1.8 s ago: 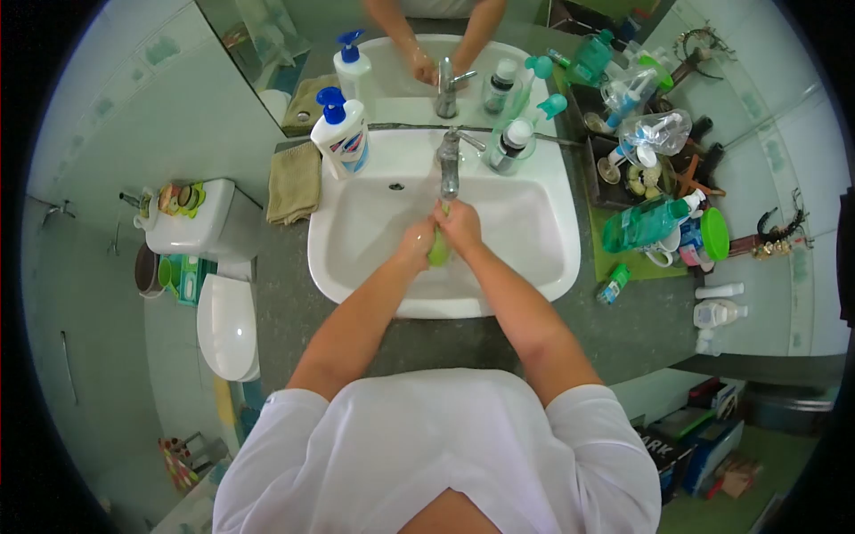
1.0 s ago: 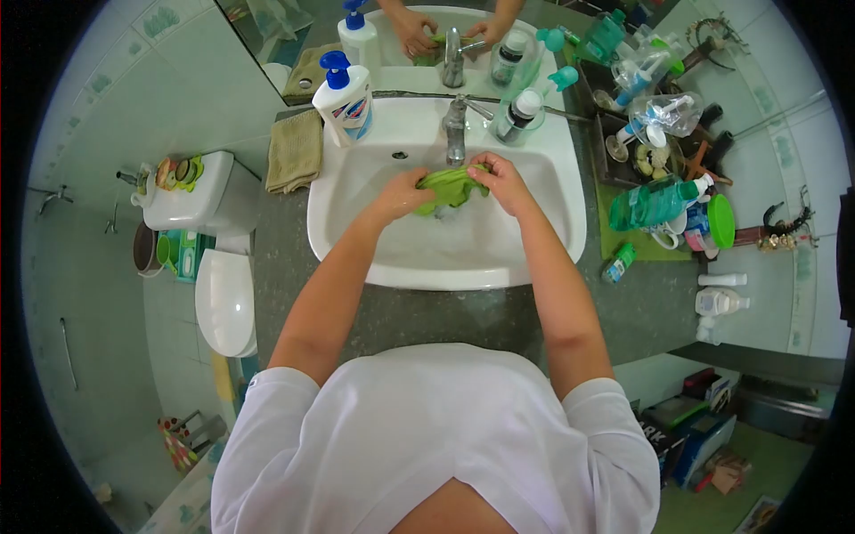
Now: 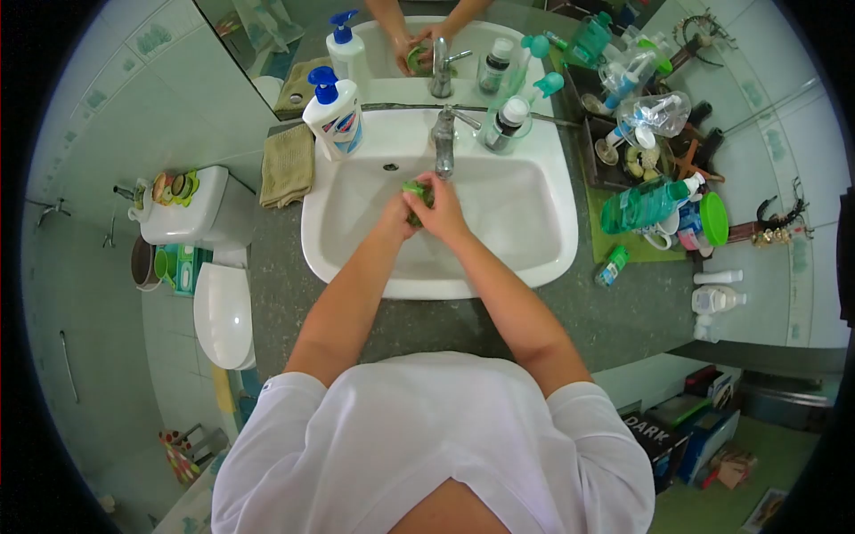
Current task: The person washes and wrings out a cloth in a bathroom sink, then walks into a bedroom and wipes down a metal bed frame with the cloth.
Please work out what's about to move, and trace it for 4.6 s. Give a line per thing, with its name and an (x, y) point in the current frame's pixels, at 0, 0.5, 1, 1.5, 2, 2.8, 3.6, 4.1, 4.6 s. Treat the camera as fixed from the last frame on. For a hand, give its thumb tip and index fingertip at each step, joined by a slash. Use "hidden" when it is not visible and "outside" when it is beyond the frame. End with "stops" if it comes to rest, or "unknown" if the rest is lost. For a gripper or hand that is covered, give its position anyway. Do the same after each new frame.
lime green cloth: (418, 196) (427, 197) (434, 196) (440, 195) (421, 198) (432, 217) (427, 215) stops
left hand: (411, 178)/(427, 180) (389, 182)/(408, 194) (420, 177)/(430, 189) (416, 210)/(406, 185) (416, 170)/(418, 172) (419, 198)/(432, 199) (386, 188)/(406, 198) (419, 187)/(432, 191) (406, 218)/(386, 187)
right hand: (407, 198)/(417, 183) (441, 204)/(440, 180) (443, 196)/(435, 189) (451, 177)/(455, 174) (426, 202)/(433, 188) (421, 185)/(422, 194) (447, 188)/(447, 181) (419, 198)/(425, 194) (435, 191)/(437, 183)

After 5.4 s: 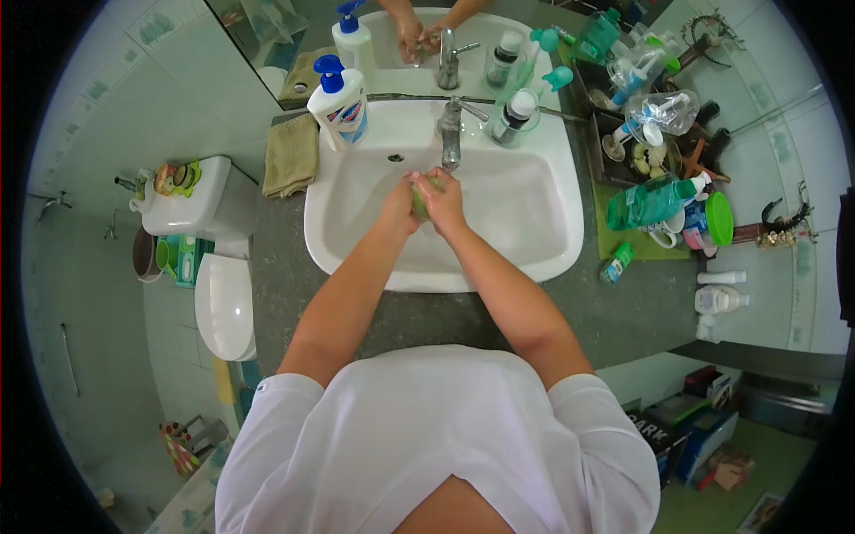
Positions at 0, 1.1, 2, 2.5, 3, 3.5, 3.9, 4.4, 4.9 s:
lime green cloth: (419, 203) (428, 192) (434, 193) (433, 198) (448, 201) (441, 220) (442, 230) (441, 198) (439, 218)
left hand: (409, 171)/(424, 175) (406, 175)/(404, 173) (424, 185)/(431, 167) (415, 191)/(422, 178) (420, 189)/(427, 185) (440, 206)/(436, 189) (432, 203)/(436, 184) (423, 181)/(434, 167) (430, 178)/(441, 185)
right hand: (416, 174)/(423, 187) (441, 198)/(454, 192) (432, 201)/(453, 188) (431, 200)/(445, 190) (477, 167)/(475, 167) (448, 161)/(440, 158) (433, 166)/(422, 166) (456, 173)/(453, 175) (434, 173)/(440, 179)

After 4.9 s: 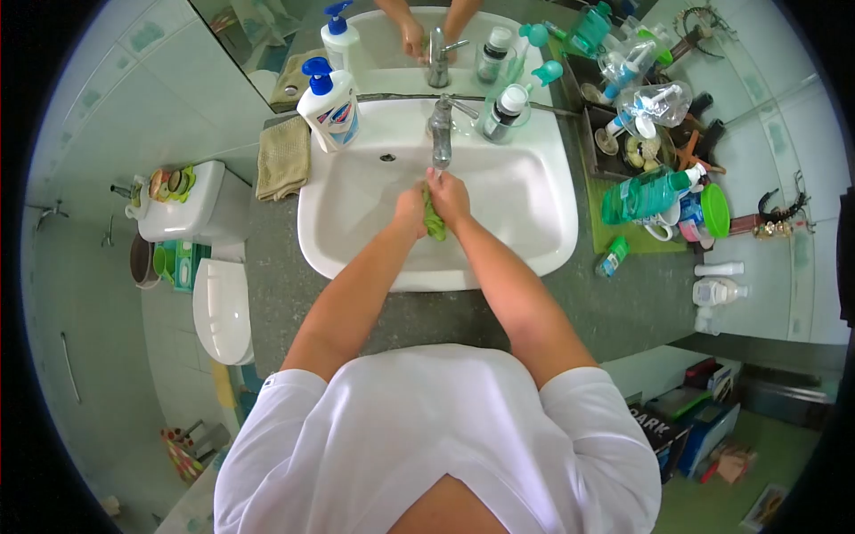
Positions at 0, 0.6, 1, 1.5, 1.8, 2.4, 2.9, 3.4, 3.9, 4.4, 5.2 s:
lime green cloth: (432, 216) (416, 185) (414, 201) (421, 187) (430, 194) (417, 191) (430, 206) (442, 199) (415, 212) (438, 209) (435, 208)
left hand: (422, 176)/(434, 183) (386, 182)/(396, 191) (410, 174)/(424, 181) (404, 165)/(412, 178) (411, 166)/(407, 172) (408, 177)/(417, 182) (436, 170)/(445, 176) (454, 166)/(465, 177) (419, 189)/(419, 188) (445, 176)/(457, 186) (436, 170)/(445, 175)
right hand: (426, 171)/(432, 177) (440, 182)/(442, 157) (427, 212)/(410, 197) (431, 193)/(422, 184) (449, 183)/(444, 171) (425, 208)/(423, 199) (431, 177)/(425, 184) (456, 123)/(460, 106) (450, 145)/(456, 132) (461, 117)/(463, 104) (477, 134)/(502, 109)

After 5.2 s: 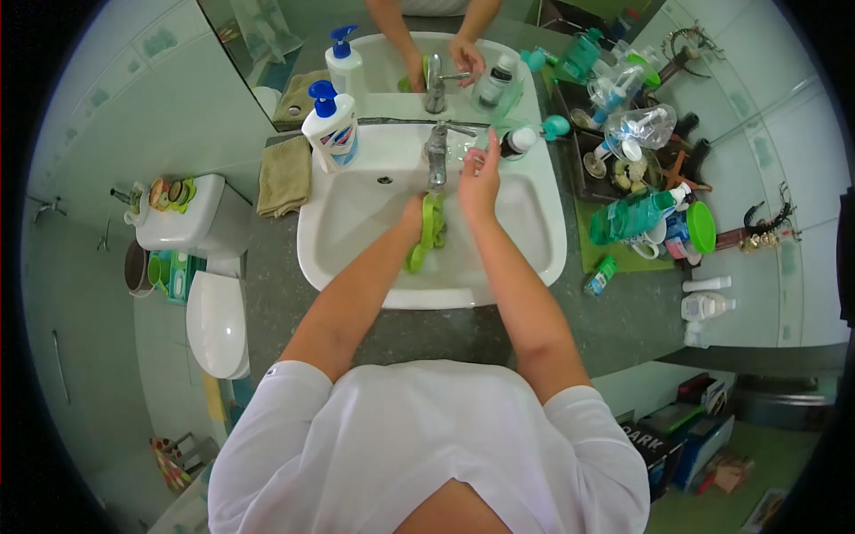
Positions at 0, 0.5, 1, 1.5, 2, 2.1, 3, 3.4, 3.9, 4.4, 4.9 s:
lime green cloth: (429, 230) (430, 229) (430, 229) (433, 232) (432, 241) (433, 249) (412, 228) (416, 217) (424, 230) (417, 218) (422, 211)
chrome faucet lever: (461, 129) (461, 129) (461, 129) (456, 129) (441, 132) stops
left hand: (431, 193)/(439, 198) (433, 195)/(441, 201) (435, 200)/(441, 206) (434, 200)/(444, 207) (435, 210)/(438, 209) (437, 220)/(434, 212) (409, 193)/(422, 205) (412, 187)/(420, 192) (425, 194)/(425, 219) (433, 198)/(430, 218) (433, 215)/(423, 231)
right hand: (471, 159)/(495, 135) (492, 152)/(488, 146) (489, 154)/(488, 144) (450, 158)/(456, 139) (425, 160)/(437, 141) (432, 190)/(445, 157) (414, 247)/(419, 204) (402, 243)/(413, 213) (402, 245)/(406, 223) (402, 248)/(398, 227) (400, 262)/(400, 249)

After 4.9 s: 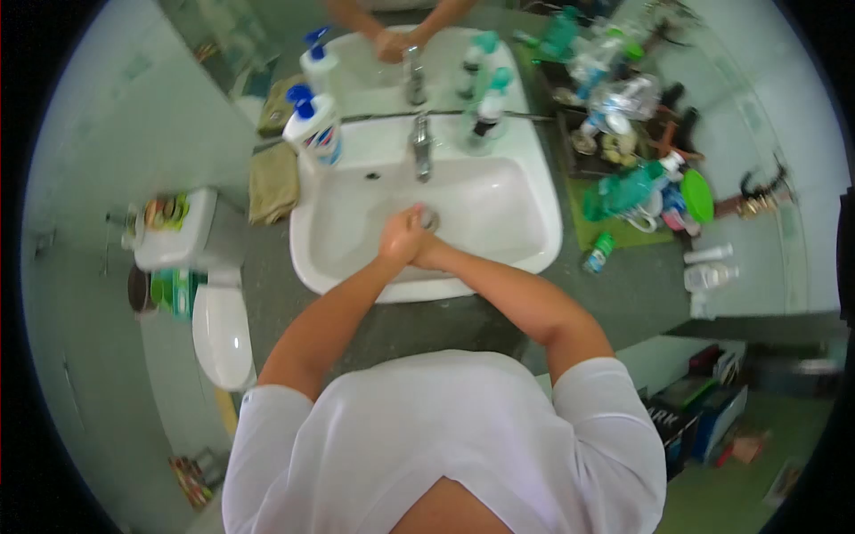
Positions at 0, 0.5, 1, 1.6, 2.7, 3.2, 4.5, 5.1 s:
lime green cloth: (407, 201) (408, 182) (416, 243) (616, 413) (755, 391) (786, 333) (792, 375) (783, 413)
left hand: (422, 205)/(414, 223) (403, 143)/(412, 163) (429, 206)/(430, 210) (629, 408)/(632, 405) (762, 388)/(762, 387) (791, 331)/(791, 328) (793, 372)/(791, 376) (785, 410)/(783, 412)
right hand: (394, 256)/(394, 243) (401, 233)/(397, 180) (426, 255)/(432, 234) (625, 417)/(633, 405) (756, 397)/(757, 386) (787, 337)/(787, 332) (793, 379)/(791, 379) (783, 417)/(782, 418)

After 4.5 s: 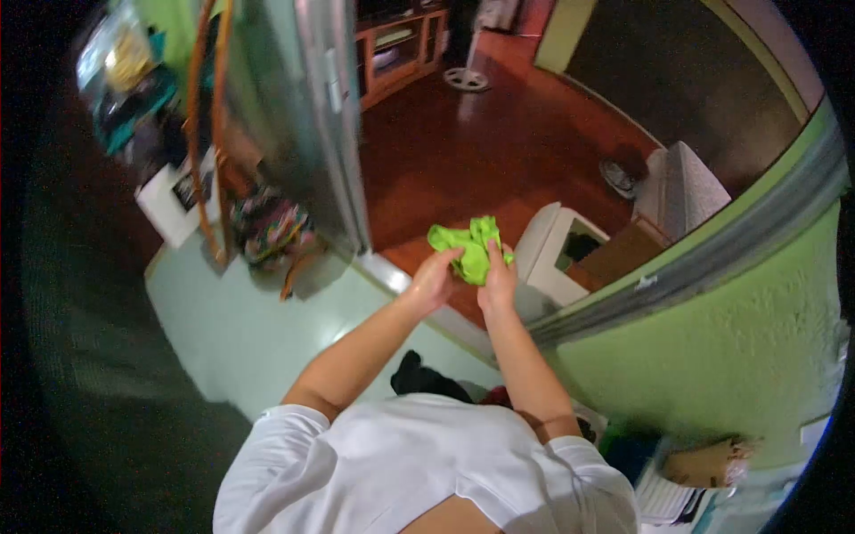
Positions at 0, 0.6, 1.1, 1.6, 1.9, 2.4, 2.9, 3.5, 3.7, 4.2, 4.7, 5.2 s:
lime green cloth: (470, 248) (493, 87) (536, 52) (543, 25) (556, 21) (543, 9) (533, 2) outside outside outside (554, 7) (572, 12)
left hand: (455, 246)/(468, 242) (481, 79)/(484, 82) (535, 43)/(535, 50) (534, 17)/(539, 22) (553, 13)/(555, 16) (534, 2)/(538, 6) outside/(527, 0) outside outside outside (549, 4)/(549, 4) (572, 10)/(572, 12)
right hand: (493, 242)/(490, 239) (512, 84)/(511, 87) (539, 47)/(548, 51) (553, 21)/(552, 23) (562, 23)/(561, 25) (552, 7)/(549, 8) outside/(539, 0) outside outside outside/(554, 0) (562, 10)/(563, 11) (577, 12)/(576, 13)

